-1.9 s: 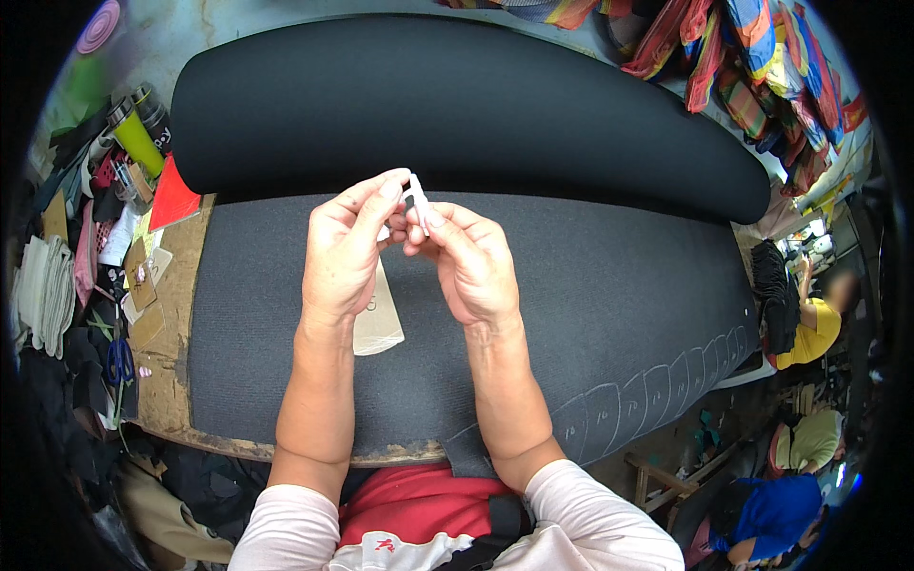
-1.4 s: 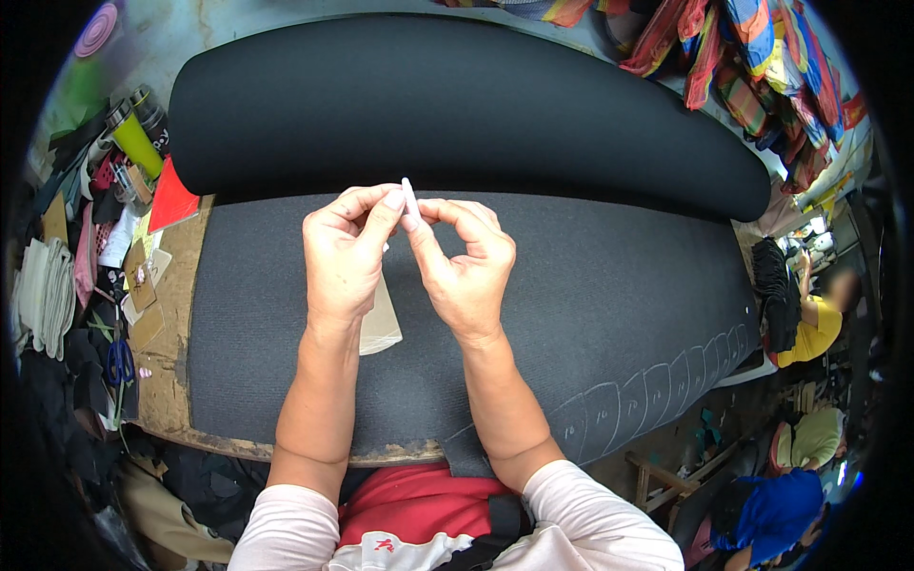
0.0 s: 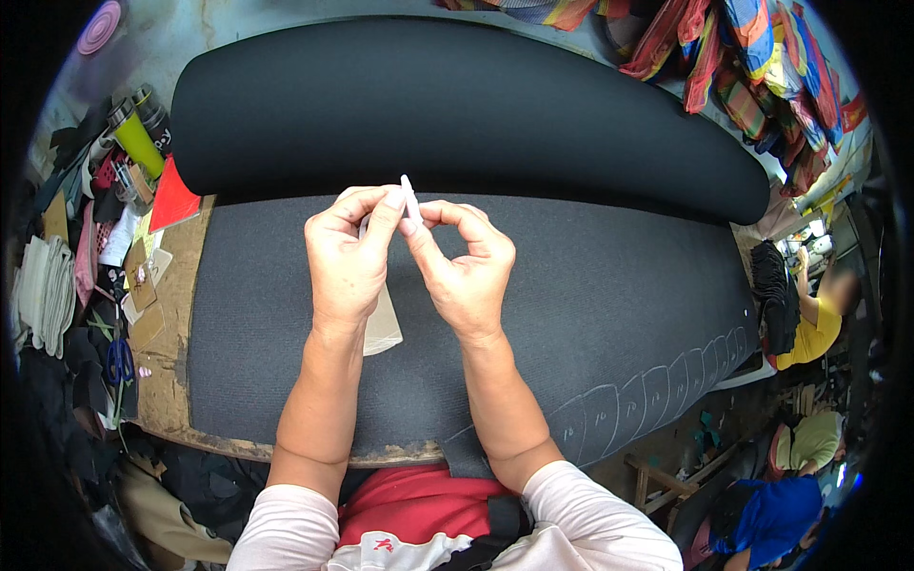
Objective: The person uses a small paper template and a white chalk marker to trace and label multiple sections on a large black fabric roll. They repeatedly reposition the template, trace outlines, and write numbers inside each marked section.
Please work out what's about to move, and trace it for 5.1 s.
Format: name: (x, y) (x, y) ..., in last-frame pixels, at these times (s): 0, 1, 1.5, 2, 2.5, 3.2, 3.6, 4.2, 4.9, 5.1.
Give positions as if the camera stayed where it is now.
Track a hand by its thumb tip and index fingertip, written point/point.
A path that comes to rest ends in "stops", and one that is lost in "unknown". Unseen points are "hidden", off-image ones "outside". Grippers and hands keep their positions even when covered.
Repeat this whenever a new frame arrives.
white chalk marker: (410, 201) (407, 197) (414, 202) (418, 210) (420, 200) (405, 205) (411, 204) (424, 203) (420, 194) (429, 195)
pale pink marker wrapper strip: (364, 226) (383, 247) (388, 248) (398, 262) (395, 263) (382, 264) (389, 264) (386, 273) (379, 266) (378, 265)
right hand: (409, 219)/(418, 208) (418, 212)/(409, 205) (416, 219)/(407, 210) (429, 213)/(408, 217) (425, 215)/(412, 216) (405, 226)/(423, 200) (413, 218)/(408, 210) (453, 200)/(422, 231) (431, 208)/(411, 217) (460, 198)/(428, 226)

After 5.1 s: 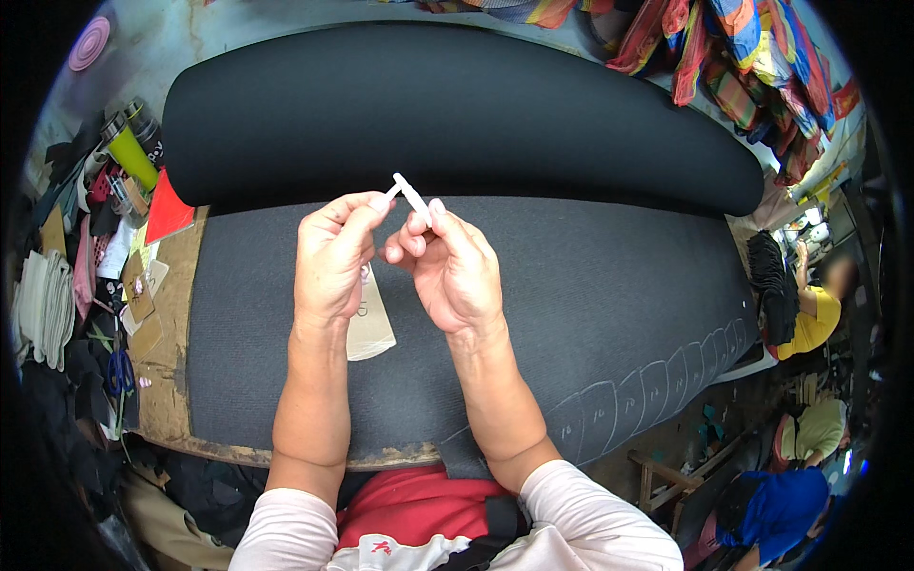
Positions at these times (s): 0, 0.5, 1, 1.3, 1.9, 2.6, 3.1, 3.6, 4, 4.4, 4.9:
white chalk marker: (413, 198) (402, 206) (410, 208) (403, 215) (408, 220) (393, 212) (401, 223) (421, 208) (399, 222) (391, 221) (408, 205)
pale pink marker wrapper strip: (366, 270) (368, 294) (372, 298) (375, 292) (372, 294) (368, 292) (371, 294) (364, 294) (390, 267) (366, 278) (371, 282)
left hand: (374, 197)/(387, 192) (371, 196)/(378, 173) (385, 205)/(400, 188) (384, 201)/(392, 191) (383, 205)/(397, 196) (375, 197)/(384, 189) (375, 206)/(389, 196) (378, 200)/(389, 188) (380, 209)/(389, 183) (373, 200)/(376, 182) (381, 201)/(391, 191)
right hand: (443, 201)/(412, 229) (430, 204)/(400, 244) (438, 201)/(414, 243) (400, 220)/(408, 198) (424, 215)/(395, 223) (392, 225)/(390, 213) (418, 228)/(394, 232) (444, 206)/(421, 237) (418, 216)/(393, 248) (389, 233)/(399, 215) (426, 208)/(402, 218)

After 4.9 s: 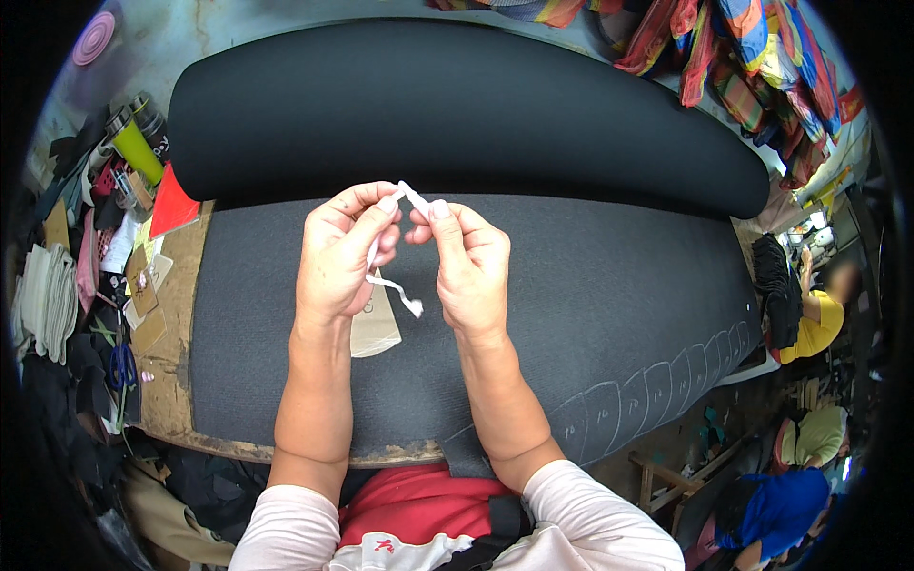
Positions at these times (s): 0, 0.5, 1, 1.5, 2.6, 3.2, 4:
white chalk marker: (417, 201) (426, 215) (413, 199) (416, 212) (413, 214) (409, 215) (436, 220)
pale pink marker wrapper strip: (378, 278) (378, 299) (383, 294) (378, 289) (378, 293) (378, 287) (351, 287)
left hand: (389, 197)/(400, 188) (403, 203)/(415, 192) (391, 198)/(403, 190) (383, 197)/(383, 163) (383, 199)/(398, 184) (387, 200)/(402, 183) (323, 172)/(333, 165)
right hand: (435, 205)/(411, 215) (448, 198)/(414, 238) (417, 216)/(411, 212) (439, 201)/(414, 243) (442, 198)/(412, 246) (398, 224)/(413, 197) (448, 211)/(434, 240)

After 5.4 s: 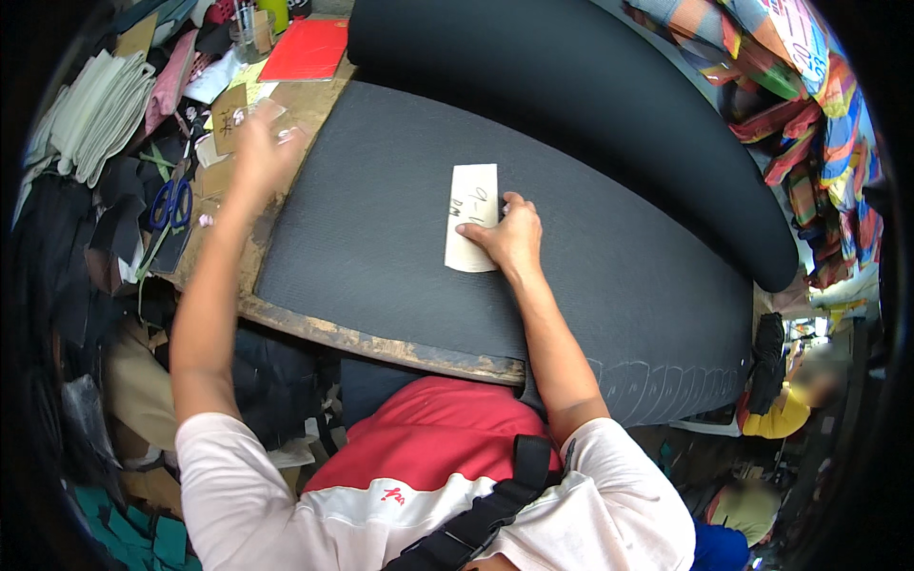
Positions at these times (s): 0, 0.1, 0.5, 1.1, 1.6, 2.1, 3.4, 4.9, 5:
white chalk marker: (506, 207) (455, 204) (371, 220) (346, 213) (278, 273) (317, 176) (352, 267) (384, 222) (386, 202)
tan paper template marked 9-10: (473, 217) (420, 221) (321, 232) (305, 241) (309, 224) (308, 222) (318, 239) (360, 256) (357, 255)
left hand: (299, 131)/(281, 97) (376, 243)/(376, 200) (333, 291)/(333, 246) (344, 280)/(332, 247) (348, 281)/(339, 252) (321, 261)/(332, 224) (322, 242)/(319, 210) (338, 281)/(349, 220) (339, 278)/(349, 220)
right hand: (463, 232)/(506, 197) (419, 234)/(457, 196) (353, 231)/(364, 203) (343, 214)/(344, 209) (281, 264)/(282, 256) (316, 167)/(320, 163) (359, 261)/(360, 257) (379, 238)/(382, 218) (386, 202)/(387, 191)

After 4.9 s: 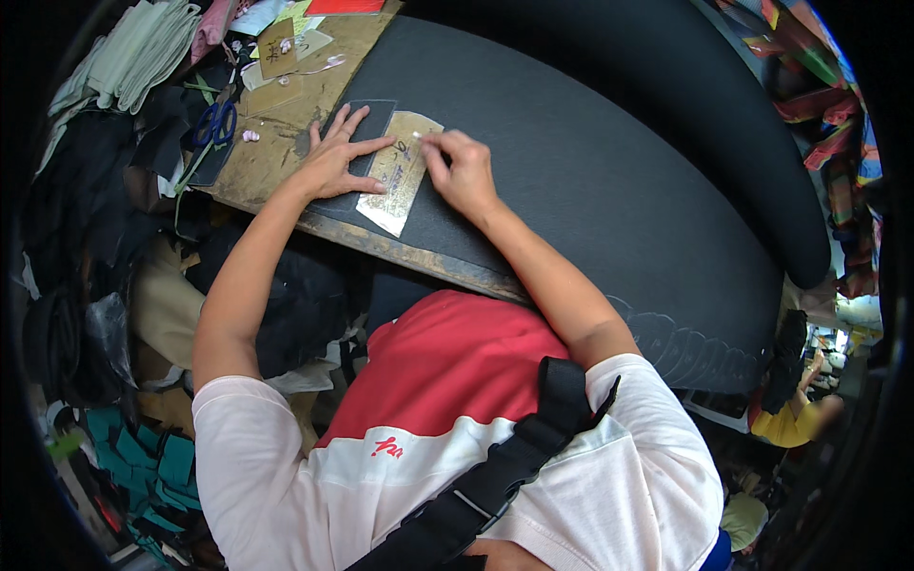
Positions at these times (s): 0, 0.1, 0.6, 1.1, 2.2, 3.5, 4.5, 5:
white chalk marker: (424, 140) (428, 123) (438, 119) hidden (493, 170) hidden (597, 180) (521, 213)
tan paper template marked 9-10: (398, 173) (396, 171) (399, 168) (401, 162) (456, 181) (445, 187) (514, 184) (491, 202)
left hand: (375, 197)/(390, 141) (376, 194)/(390, 141) (376, 192)/(390, 140) (379, 191)/(390, 138) (423, 197)/(432, 151) (410, 219)/(437, 158) (475, 189)/(495, 185) (462, 245)/(482, 181)
right hand: (418, 154)/(422, 137) (427, 123)/(429, 114) (446, 117)/(444, 115) (395, 233)/(397, 231) (476, 218)/(491, 169) (474, 185)/(480, 183) (597, 191)/(594, 176) (518, 219)/(524, 198)

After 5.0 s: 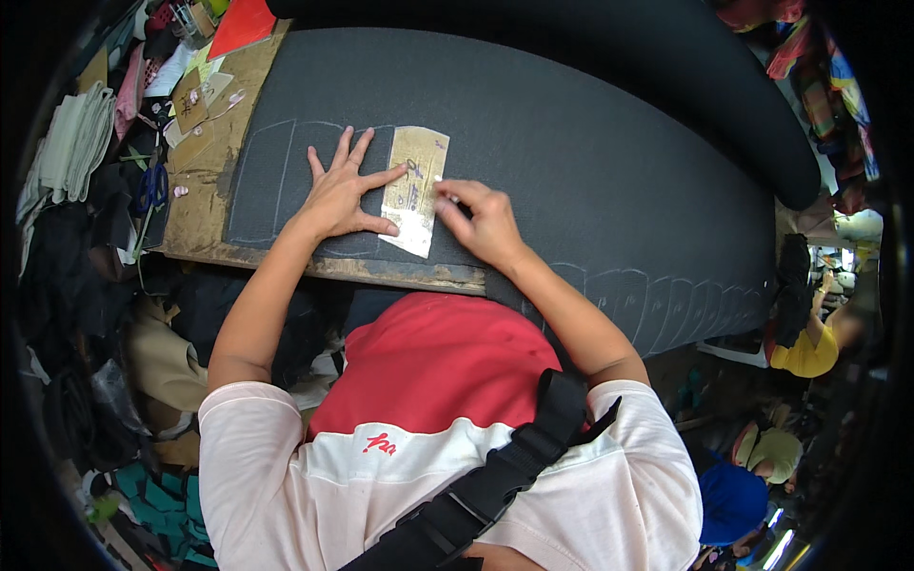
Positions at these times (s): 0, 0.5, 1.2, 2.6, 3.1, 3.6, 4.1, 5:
white chalk marker: (441, 196) (408, 126) (390, 239) (505, 149) (508, 136) (447, 254) (618, 194) (509, 140)
tan paper template marked 9-10: (414, 190) (416, 190) (415, 181) (469, 194) (469, 192) (469, 190) (549, 148) (520, 204)
left hand: (393, 241)/(401, 171) (399, 237)/(402, 171) (395, 228)/(399, 164) (450, 229)/(460, 171) unknown
right hand: (438, 203)/(440, 179) (412, 123)/(411, 119) (403, 258)/(406, 256) (496, 151)/(497, 141) (504, 133)/(507, 134) (462, 260)/(459, 259) (609, 194)/(605, 181) (517, 137)/(516, 135)

